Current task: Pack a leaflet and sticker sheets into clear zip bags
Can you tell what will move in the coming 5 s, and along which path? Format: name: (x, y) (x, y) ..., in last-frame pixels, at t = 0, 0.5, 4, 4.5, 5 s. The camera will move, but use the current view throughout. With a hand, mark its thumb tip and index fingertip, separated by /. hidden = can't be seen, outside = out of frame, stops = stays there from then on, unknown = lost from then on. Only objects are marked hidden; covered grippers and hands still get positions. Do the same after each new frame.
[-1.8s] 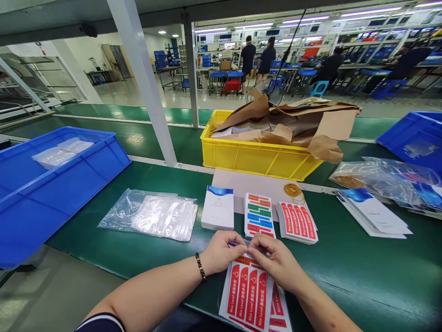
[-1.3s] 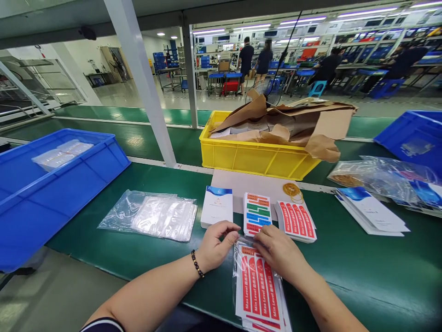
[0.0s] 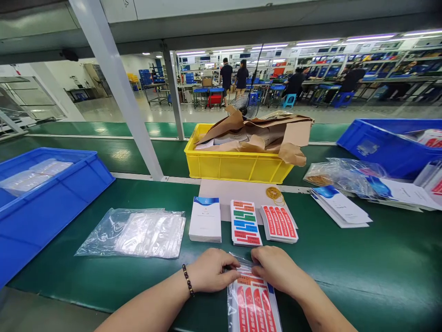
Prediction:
filled zip bag with red stickers: (253, 300) (251, 283) hidden (178, 258) (218, 170)
stack of filled zip bags: (258, 304) (255, 287) hidden (163, 267) (218, 168)
left hand: (238, 274)/(242, 272) (235, 265)/(234, 236) unknown
right hand: (260, 264)/(259, 268) (257, 254)/(256, 260) unknown

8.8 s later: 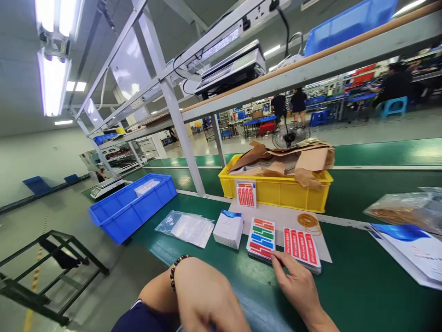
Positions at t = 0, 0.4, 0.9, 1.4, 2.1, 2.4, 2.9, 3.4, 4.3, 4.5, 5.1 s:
clear zip bag: hidden (193, 229) (193, 229) (223, 265) (244, 268) (242, 267) (240, 269) (233, 260) hidden hidden (261, 279)
white and blue leaflet: (229, 226) (229, 226) (229, 226) (229, 226) (229, 226) (229, 226) (229, 226) (229, 226) (229, 226) (226, 225) (247, 243)
left hand: outside (196, 234)/(193, 233) (195, 231)/(197, 238) (240, 241)/(240, 253) (251, 253)/(245, 265) (251, 257)/(247, 266) (249, 256)/(242, 263) (240, 239)/(239, 249) (249, 294)/(251, 293) (247, 295)/(248, 292) (236, 244)/(252, 243)
right hand: (274, 259)/(270, 253) (270, 256)/(270, 251) (252, 256)/(253, 254) (246, 251)/(237, 238) (252, 264)/(252, 266) (251, 267)/(251, 264) (258, 254)/(259, 262) (252, 249)/(248, 251) (231, 241)/(226, 228) (230, 234)/(227, 236) (256, 245)/(248, 240)

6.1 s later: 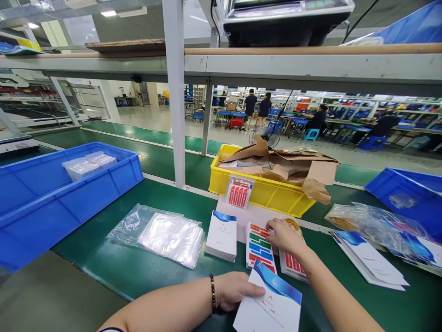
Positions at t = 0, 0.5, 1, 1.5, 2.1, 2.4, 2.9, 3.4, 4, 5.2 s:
clear zip bag: (302, 316) (302, 316) (302, 316) (302, 316) (302, 316) (302, 316) (302, 316) (302, 316) (302, 316) (278, 320)
white and blue leaflet: (269, 302) (266, 302) (263, 296) (263, 305) (259, 298) (259, 298) (258, 294) hidden hidden hidden
multicoloured sticker sheet: (260, 247) (261, 245) (265, 292) (263, 303) (260, 295) (260, 295) (259, 292) (260, 294) (256, 278) hidden
red sticker sheet: (294, 263) (294, 263) (294, 263) (294, 263) (295, 256) (295, 257) (295, 257) (265, 266) (256, 277) (285, 251)
left hand: (265, 294)/(271, 296) (264, 294)/(269, 292) (258, 264)/(269, 274) (257, 265)/(270, 277) (252, 259)/(266, 271) (253, 261)/(265, 272) (253, 261)/(265, 270) (251, 254)/(261, 262) (257, 265)/(263, 266) (257, 294)/(260, 300)
right hand: (270, 236)/(268, 231) (275, 230)/(272, 229) (274, 261)/(273, 268) (291, 268)/(291, 254) (294, 272)/(290, 258) (295, 270)/(290, 260) (304, 268)/(292, 261) (279, 288)/(266, 275) (264, 301)/(255, 292) (306, 251)/(306, 248)

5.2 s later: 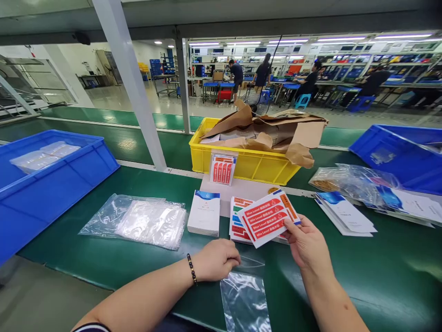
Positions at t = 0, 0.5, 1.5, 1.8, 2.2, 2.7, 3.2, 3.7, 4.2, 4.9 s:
clear zip bag: (244, 295) (234, 294) (241, 284) (242, 279) (241, 284) (242, 282) (244, 292) (244, 289) (246, 292) (250, 289)
red sticker sheet: (267, 219) (256, 241) (242, 289) (243, 286) (242, 290) (243, 288) (245, 299) (245, 297) (249, 295) (251, 295)
left hand: (238, 262)/(241, 267) (239, 255)/(240, 256) (240, 245)/(235, 247) (240, 243)/(236, 243) (239, 242)/(233, 245) (236, 238)/(230, 242) (242, 252)/(240, 255) (242, 260)/(246, 237) outside/(280, 307) (180, 232)/(179, 233)
right hand: (286, 217)/(287, 214) (269, 229)/(267, 224) (252, 254)/(246, 240) (250, 243)/(253, 250) (251, 249)/(258, 262) (252, 247)/(258, 260) (244, 251)/(248, 264) (254, 242)/(251, 237) (259, 232)/(256, 234) (261, 230)/(260, 229)

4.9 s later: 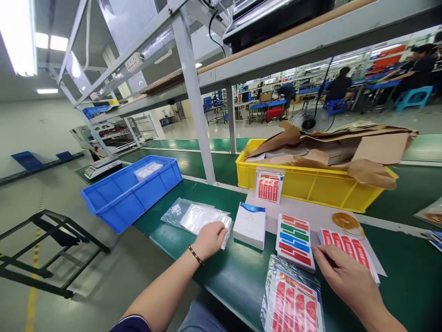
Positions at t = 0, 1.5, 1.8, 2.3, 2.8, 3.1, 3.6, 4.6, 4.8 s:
clear zip bag: (211, 224) (258, 264) (266, 271) (274, 272) (286, 286) (290, 289) (289, 283) (280, 277) (280, 278)
left hand: (226, 234)/(225, 236) (289, 260)/(290, 267) (288, 264)/(284, 277) (290, 269)/(280, 279) (294, 272)/(281, 283) (297, 276)/(285, 289) (288, 266)/(282, 283) (280, 249)/(278, 264) (280, 247)/(279, 262)
right hand: (312, 251)/(312, 252) (290, 265)/(287, 274) (291, 266)/(296, 281) (291, 276)/(301, 287) (288, 275)/(302, 290) (291, 272)/(301, 292) (293, 257)/(296, 281) (291, 270)/(279, 251) (298, 266)/(284, 251)

